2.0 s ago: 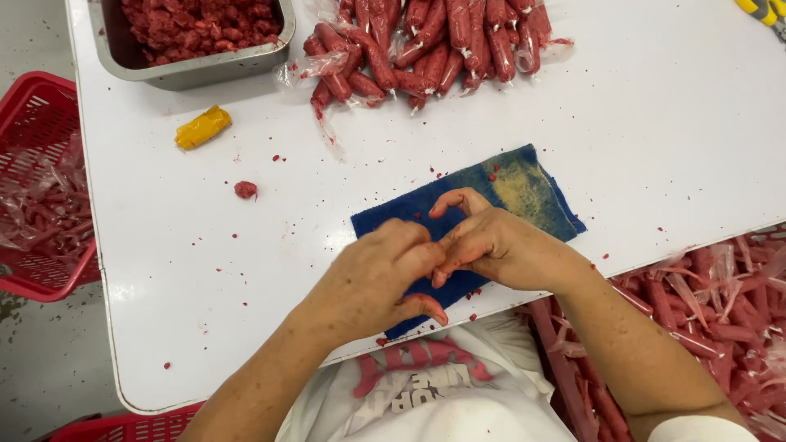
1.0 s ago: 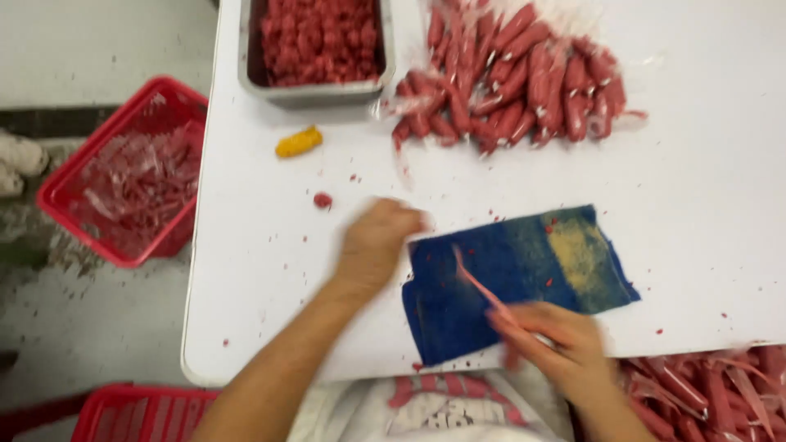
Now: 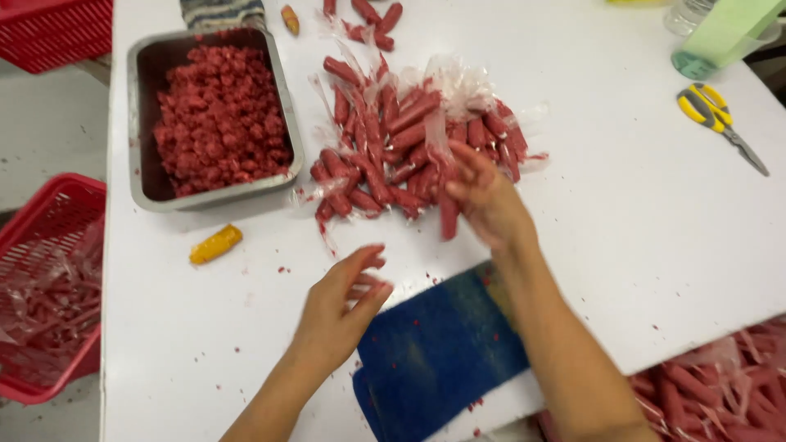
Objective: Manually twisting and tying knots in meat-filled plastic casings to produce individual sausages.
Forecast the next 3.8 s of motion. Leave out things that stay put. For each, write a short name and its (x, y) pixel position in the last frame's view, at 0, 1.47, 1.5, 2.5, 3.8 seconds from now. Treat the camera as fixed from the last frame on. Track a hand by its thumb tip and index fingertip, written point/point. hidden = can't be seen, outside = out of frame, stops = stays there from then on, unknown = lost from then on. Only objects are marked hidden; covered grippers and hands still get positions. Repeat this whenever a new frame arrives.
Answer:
red sausage in plastic casing: (448, 203) (373, 434) (366, 439) (220, 328) (406, 422)
left hand: (387, 288)/(383, 249) (379, 437)/(391, 437) outside (235, 330)/(246, 313) (433, 405)/(440, 424)
right hand: (447, 190)/(450, 145) (414, 387)/(421, 373) (423, 379)/(431, 368) (233, 319)/(216, 310) (447, 405)/(451, 403)

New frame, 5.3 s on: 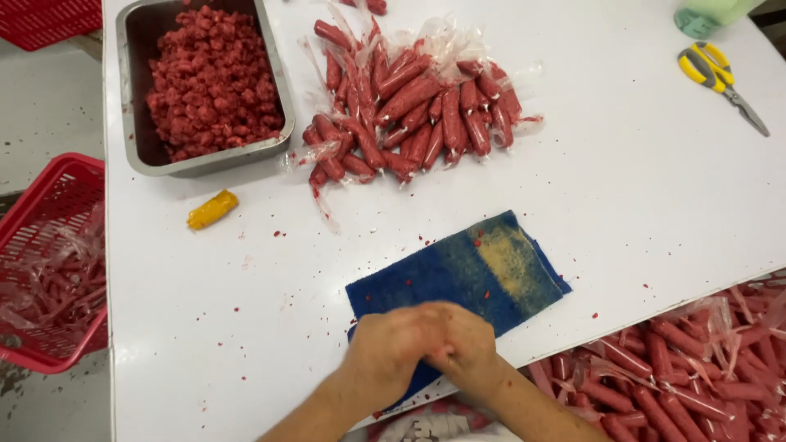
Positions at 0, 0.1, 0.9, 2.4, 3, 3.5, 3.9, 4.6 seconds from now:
red sausage in plastic casing: hidden hidden (433, 285) (369, 361) (274, 337) (255, 272) (363, 326) (407, 411)
left hand: (433, 341)/(447, 348) (427, 305)/(419, 304) (434, 291)/(443, 268) (378, 355)/(374, 366) (299, 339)/(321, 311) (262, 278)/(261, 267) (345, 339)/(361, 339) (406, 370)/(416, 370)
right hand: (429, 350)/(419, 327) (429, 343)/(420, 339) (479, 217)/(456, 208) (382, 329)/(388, 323) (298, 238)/(306, 228) (253, 203)/(215, 206) (379, 307)/(387, 318) (449, 390)/(448, 389)

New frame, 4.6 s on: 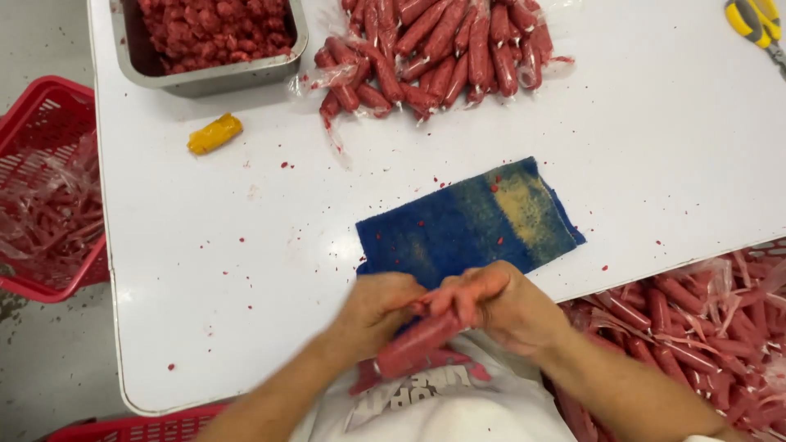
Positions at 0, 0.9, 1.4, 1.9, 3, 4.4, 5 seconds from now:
red sausage in plastic casing: (418, 344) (415, 247) (405, 241) (479, 284) hidden hidden hidden
red sausage in plastic casing: hidden hidden hidden hidden (423, 227) (428, 314) (391, 239)
left hand: (419, 306)/(426, 308) (441, 301)/(426, 254) (401, 299)/(394, 260) (455, 221)/(470, 222) (435, 200)/(443, 196) (421, 387)/(421, 398) (433, 275)/(437, 301)
right hand: (462, 326)/(461, 324) (417, 251)/(414, 240) (410, 241)/(411, 234) (470, 272)/(457, 278) (415, 240)/(408, 238) (450, 358)/(438, 369) (429, 259)/(424, 262)

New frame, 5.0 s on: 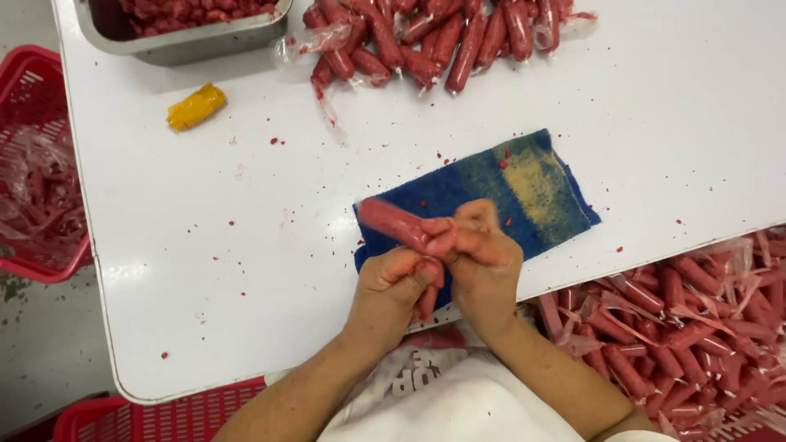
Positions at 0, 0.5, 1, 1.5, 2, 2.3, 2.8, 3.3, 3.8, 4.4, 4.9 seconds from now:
red sausage in plastic casing: (393, 222) (432, 284) (435, 255) (588, 302) hidden hidden hidden hidden hidden hidden hidden
red sausage in plastic casing: hidden hidden hidden hidden (481, 123) (425, 224) (368, 233) (307, 243) (314, 292) (252, 180) (380, 293)
left hand: (438, 261)/(443, 288) (452, 333)/(437, 283) (420, 270)/(389, 220) (527, 156)/(549, 161) (472, 149)/(473, 129) (449, 236)/(418, 250) (394, 256)/(389, 225) (342, 243)/(333, 181) (329, 280)/(337, 280) (253, 169)/(267, 165) (370, 316)/(388, 314)
right hand: (435, 245)/(429, 248) (441, 272)/(435, 301) (428, 262)/(453, 242) (573, 300)/(564, 300) (554, 216)/(560, 169) (456, 225)/(436, 196) (370, 223)/(361, 221) (317, 204)/(331, 201) outside (314, 51)/(285, 51) (417, 227)/(409, 246)

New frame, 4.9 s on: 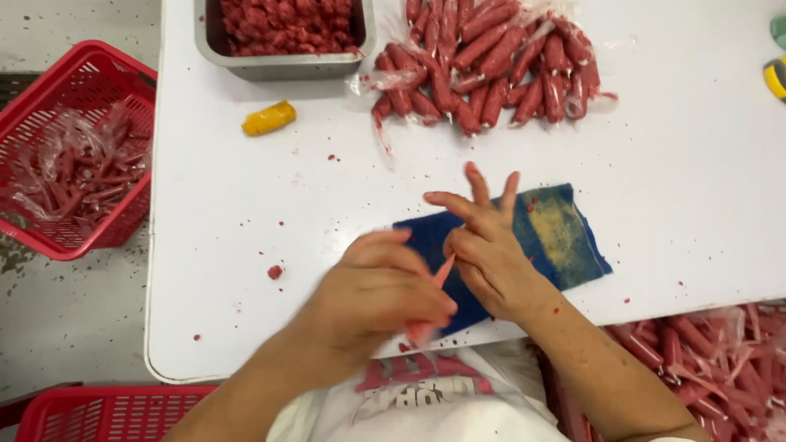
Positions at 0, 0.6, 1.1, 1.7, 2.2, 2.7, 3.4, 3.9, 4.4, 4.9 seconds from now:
red sausage in plastic casing: (430, 301) (464, 314) (477, 272) (470, 269) (476, 342) hidden hidden hidden hidden hidden
red sausage in plastic casing: hidden hidden hidden hidden hidden hidden (461, 124) (470, 219) (444, 270) (457, 408)
left hand: (431, 315)/(446, 316) (462, 293)/(471, 292) (493, 330)/(477, 271) (471, 280)/(469, 255) (460, 371)/(479, 368) (274, 283)/(288, 260) (416, 161)/(402, 131) (488, 185)/(503, 201) (356, 293)/(396, 301) (454, 362)/(441, 364)
right hand: (464, 249)/(451, 266) (496, 293)/(497, 295) (480, 284)/(471, 289) (467, 280)/(492, 268) (456, 306)/(441, 301) (622, 332)/(629, 290) (456, 120)/(467, 88) (485, 227)/(472, 218) (431, 296)/(419, 301) (488, 405)/(486, 404)

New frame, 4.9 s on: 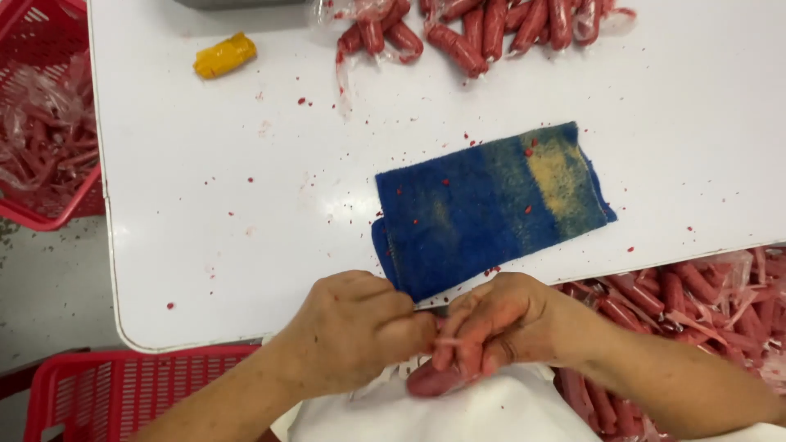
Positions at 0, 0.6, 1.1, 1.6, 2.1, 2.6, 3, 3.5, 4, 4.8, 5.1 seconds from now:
red sausage in plastic casing: (436, 376) (396, 188) (430, 255) (427, 222) (467, 249) hidden hidden hidden hidden hidden hidden
red sausage in plastic casing: (457, 50) (457, 50) (457, 50) (457, 50) (457, 50) (467, 44) (437, 207) (464, 205) (460, 215) (421, 228) (431, 253)
left hand: (432, 329)/(420, 330) (441, 225)/(439, 237) (452, 307)/(437, 249) (421, 238)/(393, 215) (454, 223)/(474, 237) (508, 60)/(468, 24) (422, 223)/(442, 193) (491, 169)/(497, 198) (472, 143)/(477, 205) (436, 238)/(431, 221) (443, 257)/(421, 266)
right hand: (470, 371)/(468, 371) (436, 204)/(432, 203) (435, 262)/(430, 268) (414, 239)/(442, 218) (445, 237)/(424, 222) (628, 314)/(640, 269) (515, 135)/(487, 136) (470, 188)/(444, 195) (477, 216)/(443, 205) (543, 251)/(606, 180) (478, 242)/(449, 218)

